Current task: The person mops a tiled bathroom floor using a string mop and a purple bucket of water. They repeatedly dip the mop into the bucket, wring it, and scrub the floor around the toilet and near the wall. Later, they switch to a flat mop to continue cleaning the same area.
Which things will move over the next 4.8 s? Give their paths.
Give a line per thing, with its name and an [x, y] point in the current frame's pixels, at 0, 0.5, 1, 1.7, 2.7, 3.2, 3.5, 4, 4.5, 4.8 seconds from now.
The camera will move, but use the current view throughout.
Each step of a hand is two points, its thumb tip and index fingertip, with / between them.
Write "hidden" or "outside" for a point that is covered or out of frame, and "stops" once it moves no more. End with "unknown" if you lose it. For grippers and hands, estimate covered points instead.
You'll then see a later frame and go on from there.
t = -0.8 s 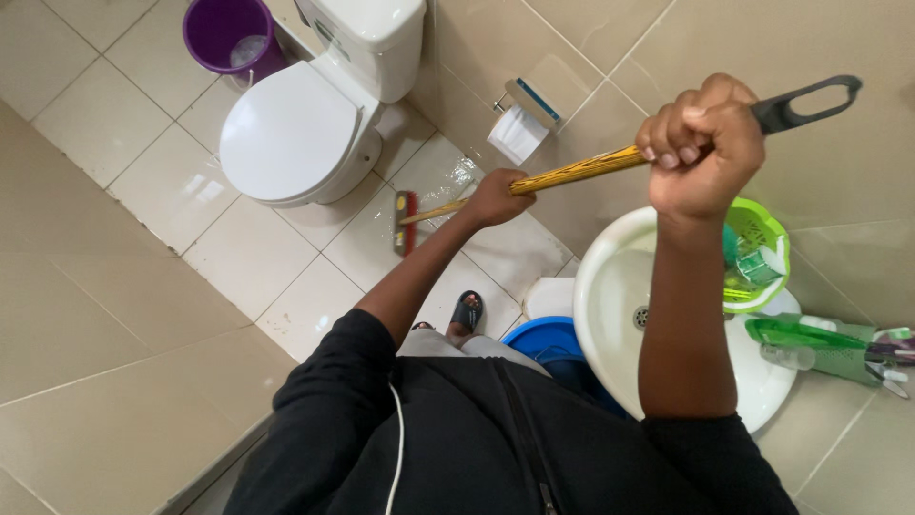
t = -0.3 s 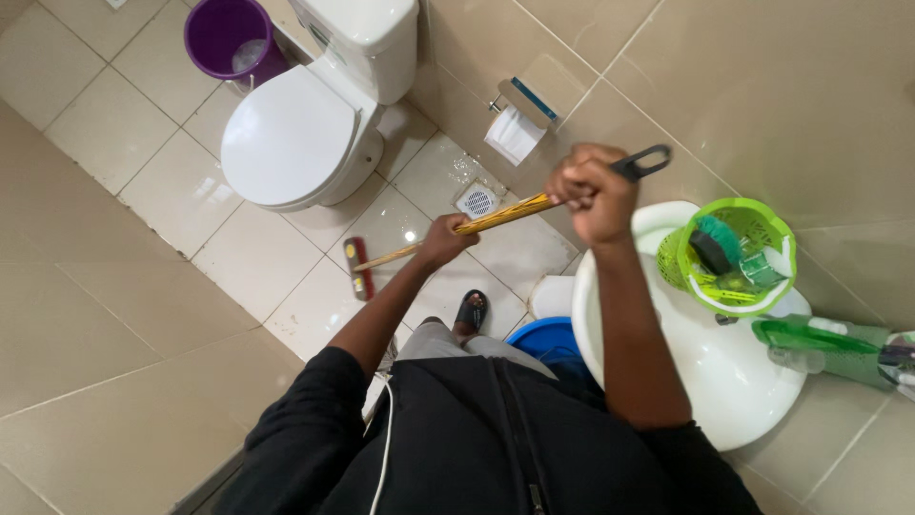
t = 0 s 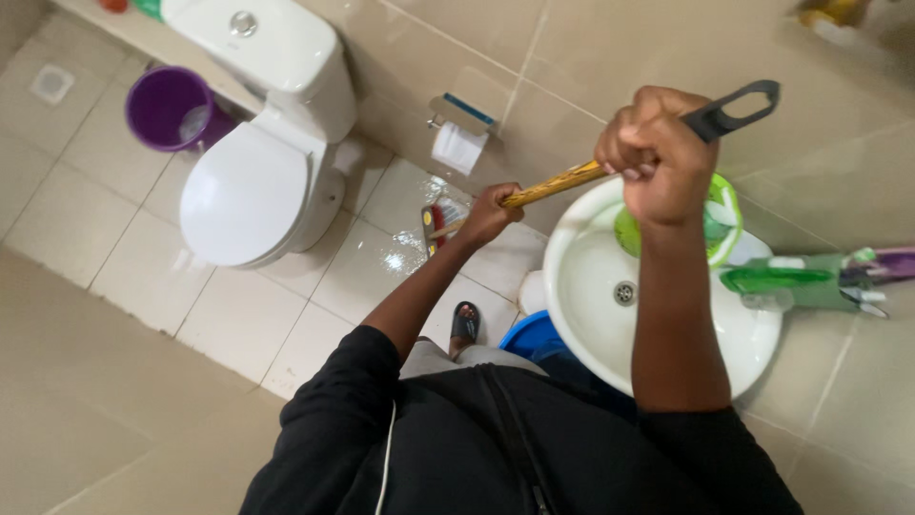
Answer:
red broom with yellow patterned handle: [536, 193] [486, 181] [514, 163] [441, 134] [437, 178] [547, 189] [492, 213] [468, 230] [541, 165] [460, 191]
left hand: [521, 214]/[519, 209] [461, 210]/[457, 203] [491, 188]/[494, 176] [437, 148]/[429, 140] [426, 201]/[424, 192] [530, 214]/[529, 202] [473, 241]/[470, 227] [455, 262]/[449, 254] [520, 198]/[520, 184] [443, 226]/[440, 214]
right hand: [643, 125]/[664, 155] [582, 112]/[595, 132] [620, 114]/[637, 132] [503, 103]/[514, 127] [516, 127]/[529, 152] [685, 163]/[689, 194] [615, 171]/[632, 188] [546, 169]/[568, 178] [689, 108]/[708, 130] [578, 123]/[596, 132]

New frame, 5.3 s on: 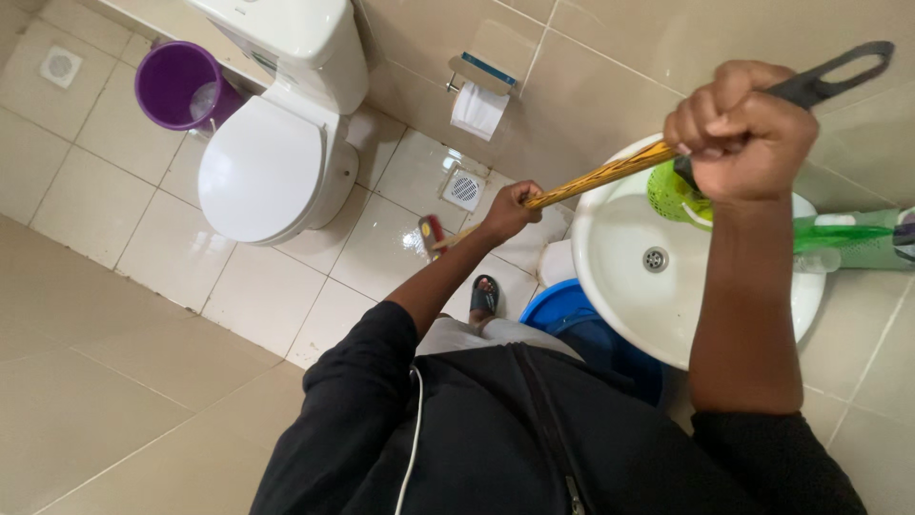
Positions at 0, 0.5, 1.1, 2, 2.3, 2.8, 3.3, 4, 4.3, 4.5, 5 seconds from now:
red broom with yellow patterned handle: [560, 193] [558, 303] [521, 333] [499, 355] [487, 395] [448, 358] [357, 347] [489, 260] [429, 295] [470, 289] [499, 259]
left hand: [541, 217]/[540, 205] [552, 289]/[539, 284] [529, 303]/[514, 301] [498, 330]/[490, 322] [491, 368]/[484, 359] [463, 315]/[447, 318] [360, 327]/[355, 338] [497, 242]/[489, 244] [433, 286]/[427, 288] [473, 280]/[464, 282] [488, 250]/[489, 246]
right hand: [725, 110]/[748, 135] [679, 437]/[689, 443] [552, 445]/[568, 462] [555, 511]/outside outside [488, 496]/[495, 487] [397, 351]/[411, 360] [639, 302]/[660, 322] [535, 289]/[551, 293] [579, 284]/[595, 296] [645, 307]/[652, 317]

